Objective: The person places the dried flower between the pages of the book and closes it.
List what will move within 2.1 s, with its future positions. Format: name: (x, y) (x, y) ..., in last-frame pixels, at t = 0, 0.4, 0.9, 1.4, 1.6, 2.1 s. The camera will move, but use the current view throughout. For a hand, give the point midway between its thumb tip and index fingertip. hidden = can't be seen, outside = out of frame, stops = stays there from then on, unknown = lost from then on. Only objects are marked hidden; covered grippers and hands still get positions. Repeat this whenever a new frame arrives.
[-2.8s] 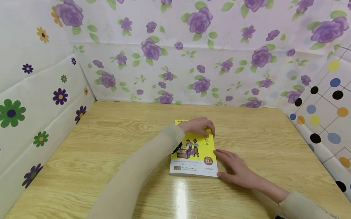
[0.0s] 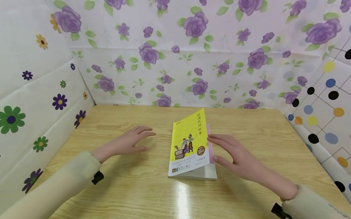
left hand: (150, 140) (143, 137) (143, 138) stops
right hand: (208, 147) (210, 158) (198, 160) stops

